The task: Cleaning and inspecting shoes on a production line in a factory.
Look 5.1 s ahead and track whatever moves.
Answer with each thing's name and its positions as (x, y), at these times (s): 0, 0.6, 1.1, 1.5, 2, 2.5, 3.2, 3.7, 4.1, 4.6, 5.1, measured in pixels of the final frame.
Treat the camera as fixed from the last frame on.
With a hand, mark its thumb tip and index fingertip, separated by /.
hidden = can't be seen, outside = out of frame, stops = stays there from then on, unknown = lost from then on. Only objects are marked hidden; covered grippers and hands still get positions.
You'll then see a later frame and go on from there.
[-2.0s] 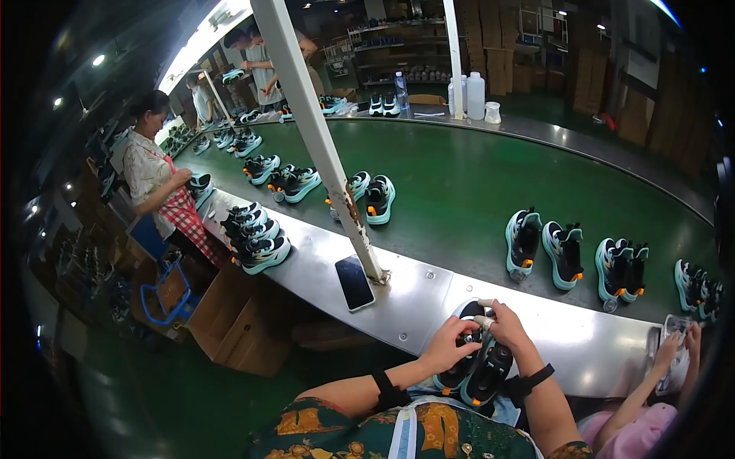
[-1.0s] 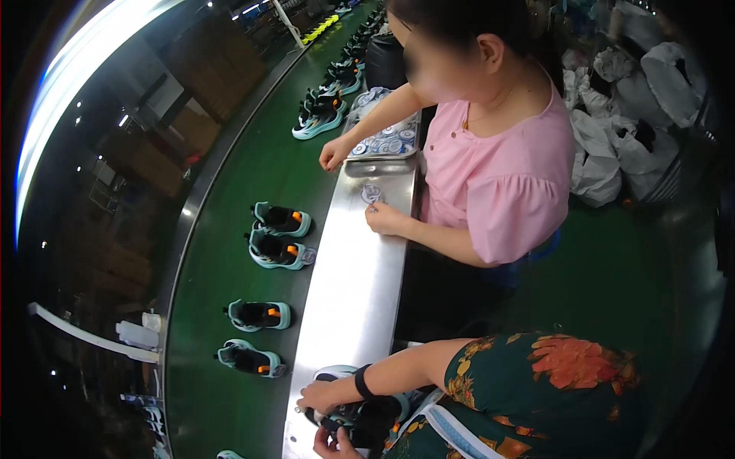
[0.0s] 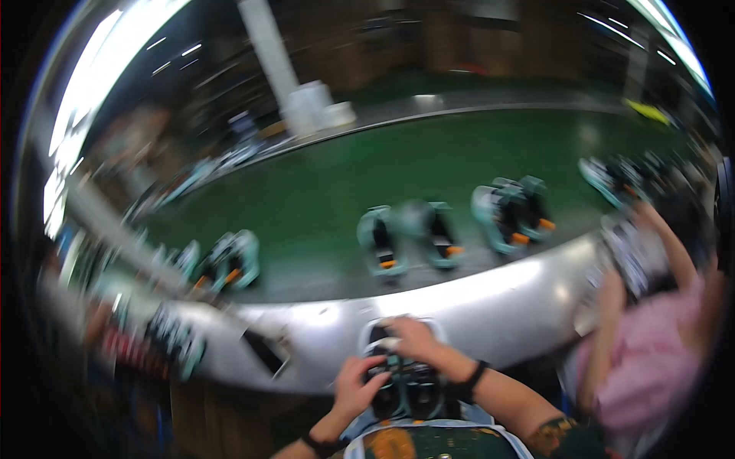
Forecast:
black and mint sneaker: (385, 373) (381, 378) (378, 380) (369, 368) (373, 371) (376, 370) (368, 361) (258, 245) (260, 266) stops
black and mint sneaker: (424, 373) (424, 373) (424, 373) (424, 373) (424, 373) (424, 373) (407, 374) (294, 251) (288, 263) stops
black and mint sneaker: (382, 242) (382, 242) (382, 242) (382, 242) (382, 242) (382, 242) (382, 242) (382, 242) (335, 247) (363, 336) (351, 341)
black and mint sneaker: (434, 235) (434, 235) (434, 235) (434, 235) (434, 235) (434, 235) (434, 235) (434, 235) (387, 240) (412, 358) (416, 364)
left hand: (386, 374)/(381, 359) (388, 389)/(372, 354) (396, 376)/(385, 345) (387, 370)/(370, 340) (386, 373)/(372, 344) (390, 375)/(378, 344) (397, 403)/(390, 361) (276, 264)/(269, 237) (343, 275)/(340, 258) (351, 382)/(359, 375) (399, 372)/(395, 358)
right hand: (382, 343)/(382, 324) (390, 341)/(386, 323) (387, 385)/(375, 366) (391, 374)/(377, 347) (377, 381)/(369, 366) (385, 378)/(376, 365) (418, 401)/(417, 358) (428, 306)/(424, 283) (411, 268)/(406, 252) (419, 412)/(418, 398) (437, 362)/(411, 331)

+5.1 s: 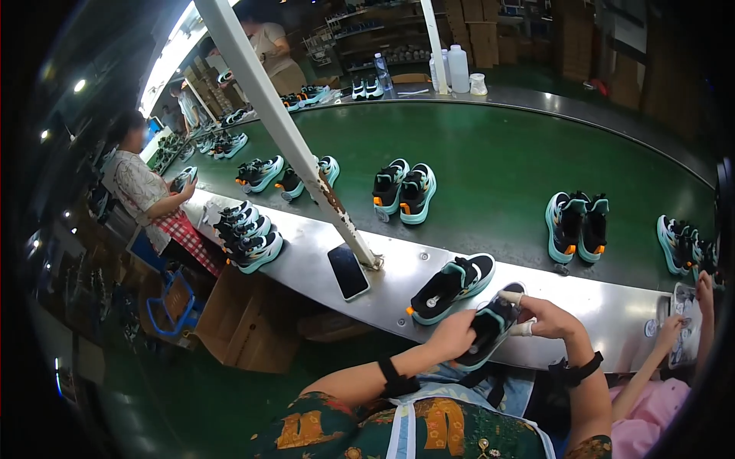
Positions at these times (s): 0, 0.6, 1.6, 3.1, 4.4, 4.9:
black and mint sneaker: (491, 327) (476, 329) (503, 337) (487, 308) (483, 318) (489, 317)
left hand: (472, 329)/(474, 316) (442, 314)/(449, 309) (464, 340)/(465, 345) (469, 326)/(474, 341) (464, 330)/(473, 344) (474, 334)/(482, 346)
right hand: (511, 332)/(502, 295) (462, 331)/(461, 310) (464, 337)/(470, 322) (479, 325)/(486, 309) (470, 335)/(472, 322) (493, 336)/(495, 318)

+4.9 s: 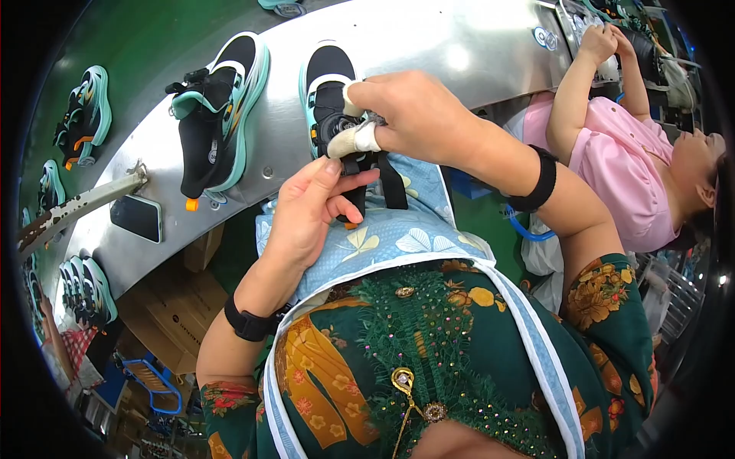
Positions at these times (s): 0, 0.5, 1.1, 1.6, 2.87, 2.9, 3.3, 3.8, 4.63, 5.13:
black and mint sneaker: (220, 115) (220, 115) (244, 117) (287, 154) (300, 132) (300, 134) (291, 136) (299, 136) (303, 135) (326, 84)
black and mint sneaker: (335, 124) (332, 122) (375, 85) (426, 71) (426, 71) (426, 71) (426, 71) (426, 71) (426, 71) (401, 61)
left hand: (331, 154)/(358, 157) (333, 151)/(356, 165) (208, 146)/(209, 120) (250, 154)/(257, 129) (298, 173)/(312, 173) (298, 173)/(313, 173) (299, 174)/(318, 181) (308, 176)/(329, 179) (307, 178)/(328, 177) (349, 145)/(329, 123)
right hand: (363, 132)/(345, 105) (355, 132)/(333, 104) (410, 94)/(373, 71) (294, 162)/(253, 131) (304, 158)/(298, 129) (302, 158)/(296, 129) (300, 157)/(288, 125) (310, 149)/(302, 128) (322, 151)/(288, 126) (431, 114)/(412, 95)

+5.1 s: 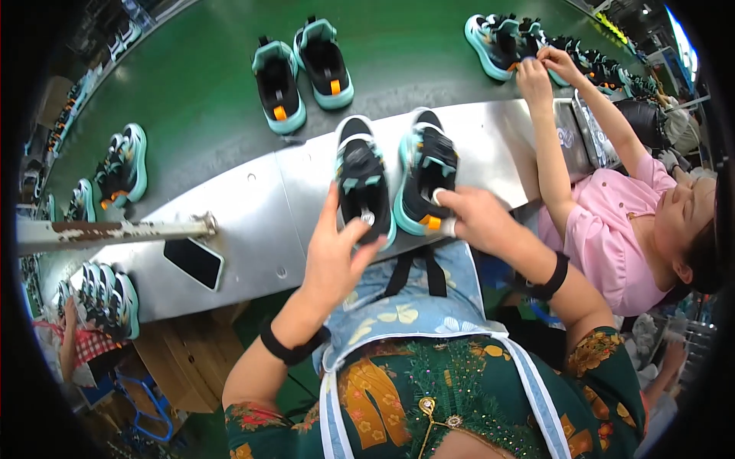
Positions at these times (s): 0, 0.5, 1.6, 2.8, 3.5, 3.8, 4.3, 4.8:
black and mint sneaker: (363, 181) (261, 87) stops
black and mint sneaker: (426, 172) (283, 81) stops
black and mint sneaker: (278, 86) (278, 54) (261, 194) stops
black and mint sneaker: (323, 65) (323, 65) (366, 252) (368, 237) (337, 240) stops
left hand: (382, 242)/(368, 224) (305, 73)/(290, 46) (333, 248)/(331, 234) (356, 264)/(367, 272) (340, 265)/(356, 270) (342, 265)/(357, 268) (329, 254)/(354, 262) (329, 247)/(350, 262)
right hand: (448, 218)/(433, 203) (360, 84)/(358, 52) (381, 245)/(350, 226) (369, 254)/(363, 236) (347, 253)/(339, 230) (342, 256)/(341, 234) (348, 252)/(341, 227) (356, 248)/(330, 225)

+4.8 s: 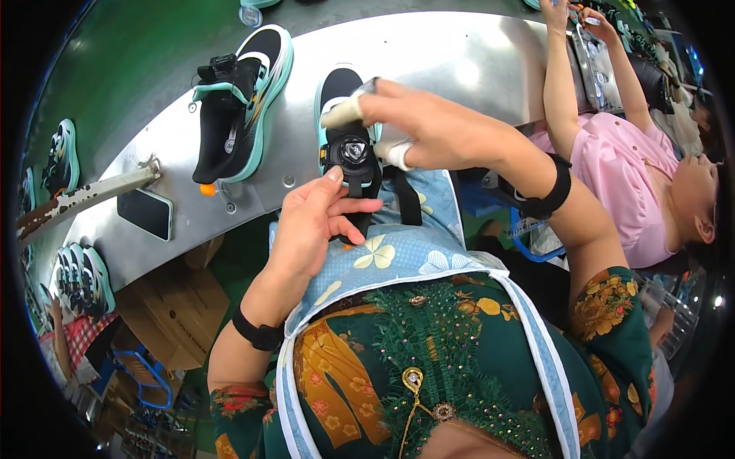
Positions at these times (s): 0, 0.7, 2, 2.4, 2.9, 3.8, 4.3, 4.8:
black and mint sneaker: (240, 106) (240, 106) (248, 128) (244, 121) (241, 122) (229, 122) (228, 119) (220, 126)
black and mint sneaker: (349, 149) (345, 141) (339, 164) stops
left hand: (334, 164)/(359, 182) (329, 157)/(357, 174) (256, 169)/(267, 175) (263, 160)/(272, 167) (265, 163)/(278, 167) (264, 166)/(279, 168) (263, 166)/(278, 169) (243, 147)/(277, 161)
right hand: (371, 164)/(338, 134) (387, 150)/(338, 138) (261, 149)/(231, 133) (259, 139)/(259, 119) (258, 147)/(254, 116) (266, 145)/(260, 125) (260, 140)/(248, 117) (264, 155)/(242, 141)

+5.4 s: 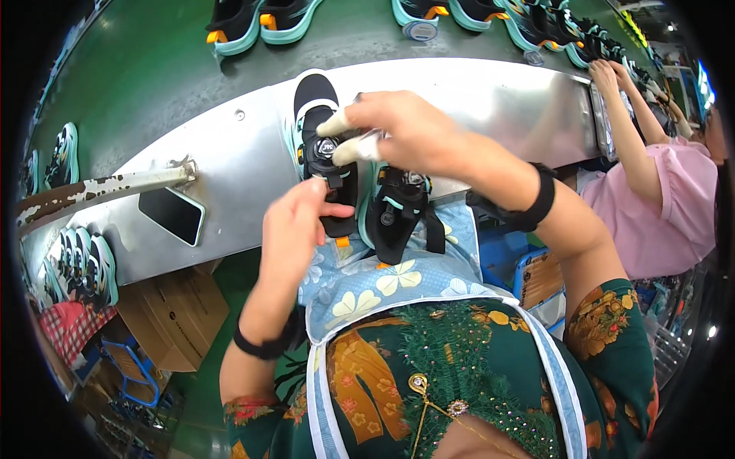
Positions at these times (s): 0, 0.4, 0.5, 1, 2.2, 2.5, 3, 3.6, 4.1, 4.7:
black and mint sneaker: (322, 149) (322, 145) (312, 104) outside outside stops
black and mint sneaker: (397, 197) (396, 165) (387, 133) outside outside stops
black and mint sneaker: (418, 11) (418, 11) (418, 11) (418, 11) (418, 11) (418, 11) (418, 11) (418, 11) (330, 140) (366, 163)
black and mint sneaker: (474, 13) (474, 13) (474, 13) (474, 13) (474, 13) (405, 182) (427, 170) (433, 172) (436, 200) (436, 200)
left hand: (321, 187)/(331, 191) (375, 245)/(372, 213) (362, 189)/(355, 159) (284, 34)/(273, 18) (368, 222)/(360, 207) (364, 187)/(359, 184) (418, 197)/(419, 215) (424, 205)/(430, 214) (301, 137)/(296, 134) (335, 171)/(335, 184)
right hand: (351, 150)/(333, 122) (434, 183)/(419, 139) (458, 172)/(444, 137) (468, 89)/(459, 63) (467, 183)/(443, 140) (434, 191)/(395, 165) (439, 196)/(421, 169) (439, 200)/(427, 163) (365, 144)/(332, 104) (376, 167)/(347, 139)

